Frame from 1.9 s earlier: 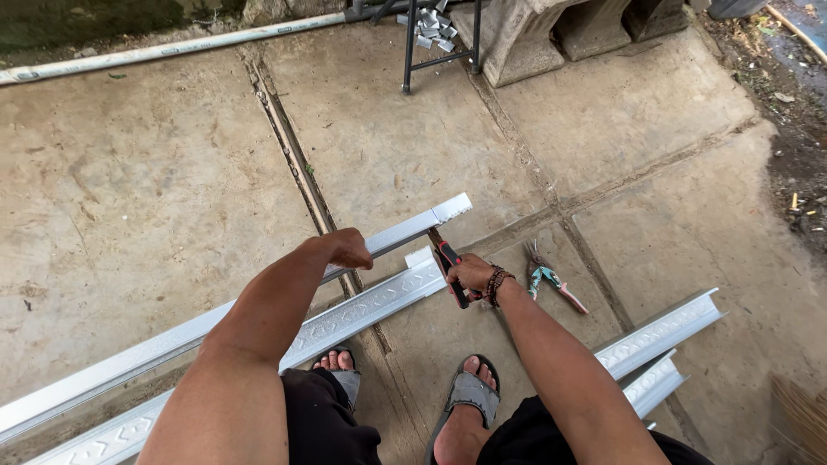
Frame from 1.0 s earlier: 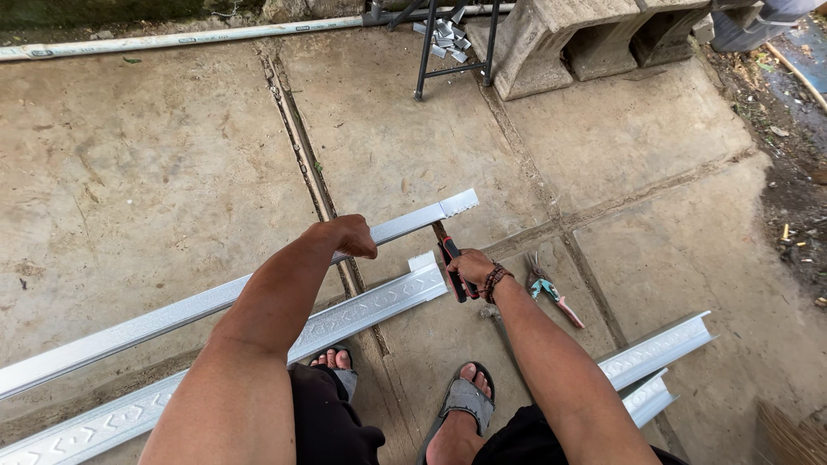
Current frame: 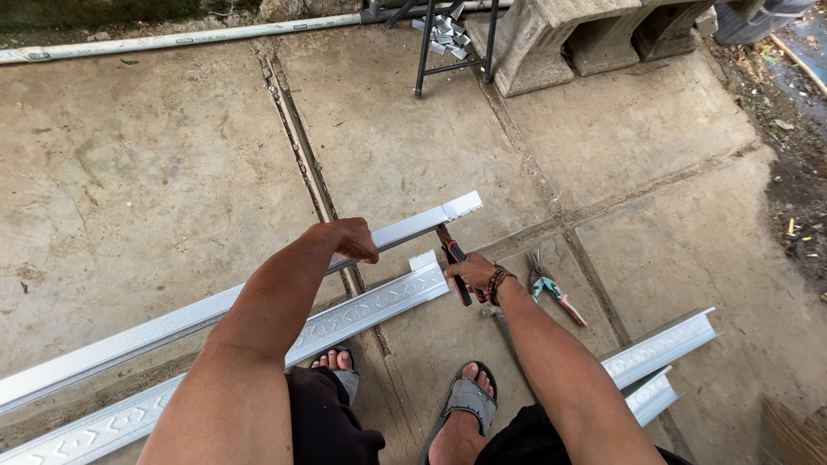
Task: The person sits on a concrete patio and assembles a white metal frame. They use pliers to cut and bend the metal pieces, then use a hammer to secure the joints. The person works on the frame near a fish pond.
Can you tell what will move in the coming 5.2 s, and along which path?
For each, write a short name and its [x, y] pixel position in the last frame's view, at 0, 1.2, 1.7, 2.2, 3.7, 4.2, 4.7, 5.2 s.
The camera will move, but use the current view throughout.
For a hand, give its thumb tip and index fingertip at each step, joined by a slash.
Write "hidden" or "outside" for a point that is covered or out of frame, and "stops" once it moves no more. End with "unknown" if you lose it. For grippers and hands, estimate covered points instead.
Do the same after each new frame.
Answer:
long silver metal channel: [217, 307] [211, 311] [207, 317] [205, 318] [209, 318] [210, 319] [200, 325] [197, 329]
red and black pliers: [456, 260] [443, 259] [454, 262] [462, 257] [470, 261] [466, 263] [470, 263] [477, 258]
right hand: [448, 274]/[453, 279] [443, 279]/[439, 263] [445, 272]/[445, 264] [451, 261]/[457, 267] [468, 272]/[468, 271] [460, 277]/[457, 274] [469, 278]/[471, 275] [472, 267]/[479, 270]

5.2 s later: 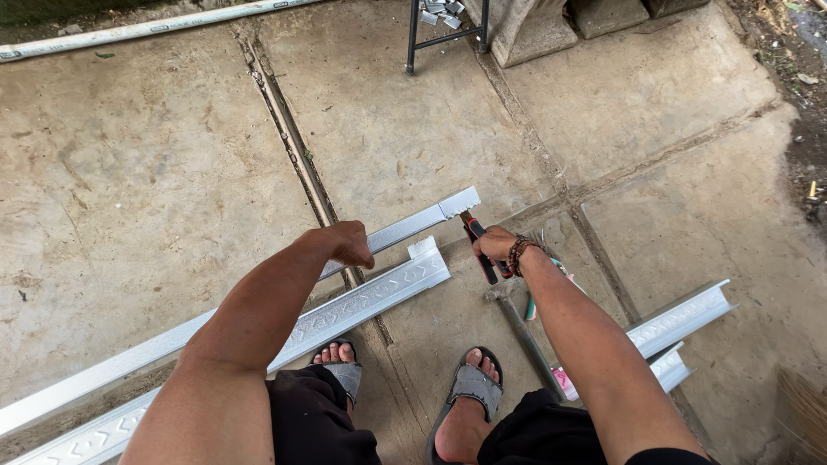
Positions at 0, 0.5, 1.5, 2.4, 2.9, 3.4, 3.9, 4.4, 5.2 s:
red and black pliers: [479, 240] [472, 243] [476, 258] [478, 253] [480, 241] [476, 241] [478, 240] [476, 240] [473, 245]
right hand: [475, 250]/[482, 253] [466, 258]/[463, 256] [487, 291]/[465, 268] [467, 264]/[476, 273] [467, 243]/[483, 254] [465, 256]/[468, 257] [475, 259]/[477, 256] [473, 255]/[472, 253] [467, 268]/[467, 261]

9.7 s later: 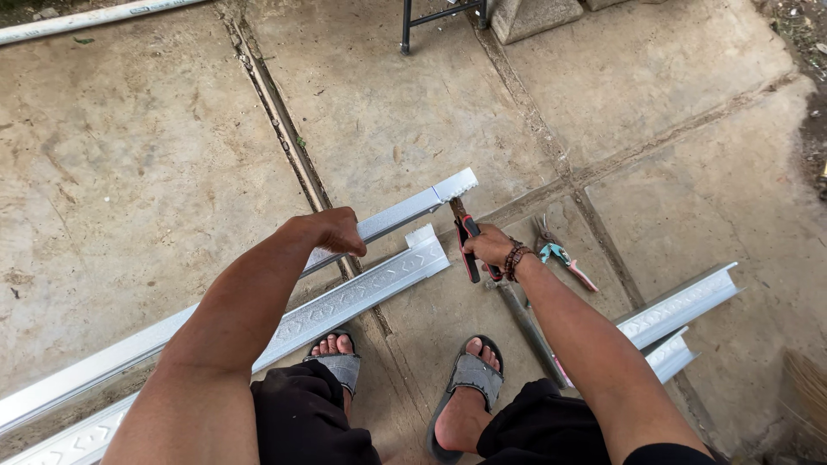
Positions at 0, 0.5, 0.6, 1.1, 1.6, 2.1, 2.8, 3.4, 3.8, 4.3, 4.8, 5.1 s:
red and black pliers: [467, 232] [465, 231] [465, 231] [460, 233] [459, 236] [461, 240] [460, 244] [459, 245] [459, 241] [462, 244] [462, 247] [456, 249]
right hand: [466, 249]/[470, 247] [454, 245]/[455, 246] [455, 248]/[458, 247] [458, 248]/[457, 246] [458, 251]/[459, 249] [454, 259]/[457, 253] [455, 244]/[448, 244] [445, 266]/[448, 266] [460, 263]/[452, 256] [458, 261]/[460, 259] [459, 267]/[460, 266] [456, 268]/[450, 266]

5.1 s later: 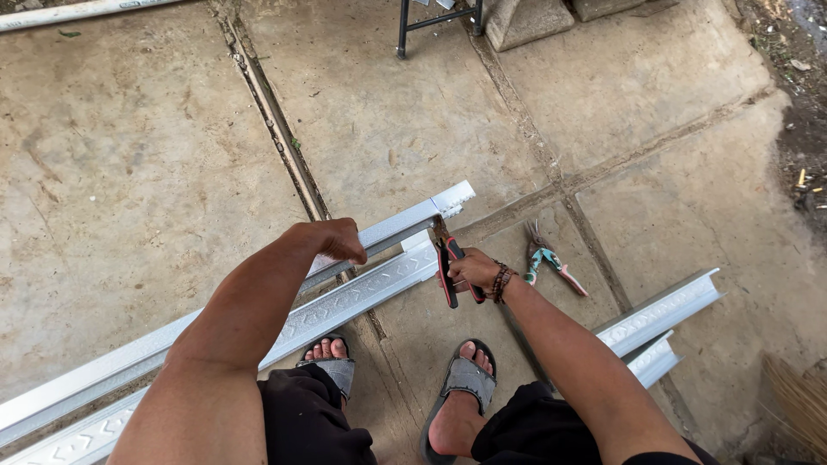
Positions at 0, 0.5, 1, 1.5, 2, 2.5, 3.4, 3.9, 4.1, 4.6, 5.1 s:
long silver metal channel: [174, 340] [180, 333] [179, 337] [182, 333] [183, 336] [180, 323] [222, 283] [229, 296] [237, 293] [234, 298] [230, 301]
red and black pliers: [448, 253] [459, 245] [456, 249] [461, 246] [460, 248] [482, 271] [486, 329] stops
metal claw hammer: [516, 329] [516, 329] [516, 329] [516, 329] [516, 329] [516, 329] [516, 329] [516, 329] [506, 329] [495, 299] [456, 260]
left hand: [352, 263]/[341, 255] [352, 261]/[344, 253] [351, 262]/[342, 256] [353, 260]/[342, 254] [353, 262]/[342, 255] [350, 251]/[339, 247] [326, 240]/[312, 225] [317, 246]/[314, 240] [319, 248]/[319, 243] stops
right hand: [449, 272]/[444, 270] [456, 260]/[458, 261] [452, 263]/[452, 261] [459, 266]/[463, 263] [453, 261]/[455, 261] [495, 287]/[495, 282] [519, 263]/[519, 229] [540, 247]/[539, 240] [505, 326]/[517, 309] [489, 315]/[494, 305] [450, 277]/[464, 282]

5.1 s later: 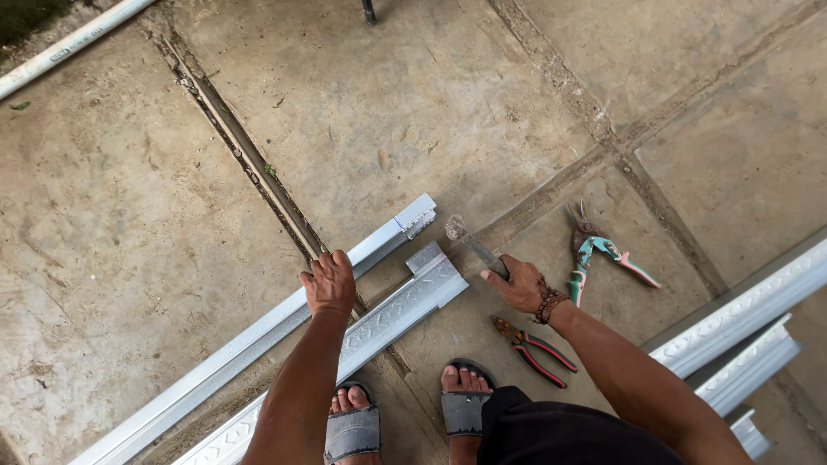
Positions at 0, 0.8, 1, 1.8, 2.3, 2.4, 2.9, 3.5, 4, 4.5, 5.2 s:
metal claw hammer: [486, 257] [472, 243] [473, 238] [463, 246] [464, 231] [459, 242] [459, 252] [469, 225] [472, 219] [448, 237] [463, 245]
left hand: [337, 270]/[336, 264] [339, 272]/[337, 266] [333, 270]/[331, 259] [334, 269]/[332, 254] [335, 268]/[331, 249] stops
right hand: [482, 275]/[501, 275] [464, 253]/[480, 263] [465, 253]/[483, 260] [461, 263]/[481, 264] [460, 253]/[477, 251] [455, 256]/[471, 256] [463, 262]/[476, 256] [475, 244]/[486, 241] [475, 239]/[486, 236] [455, 258]/[467, 249] [472, 254]/[485, 250]

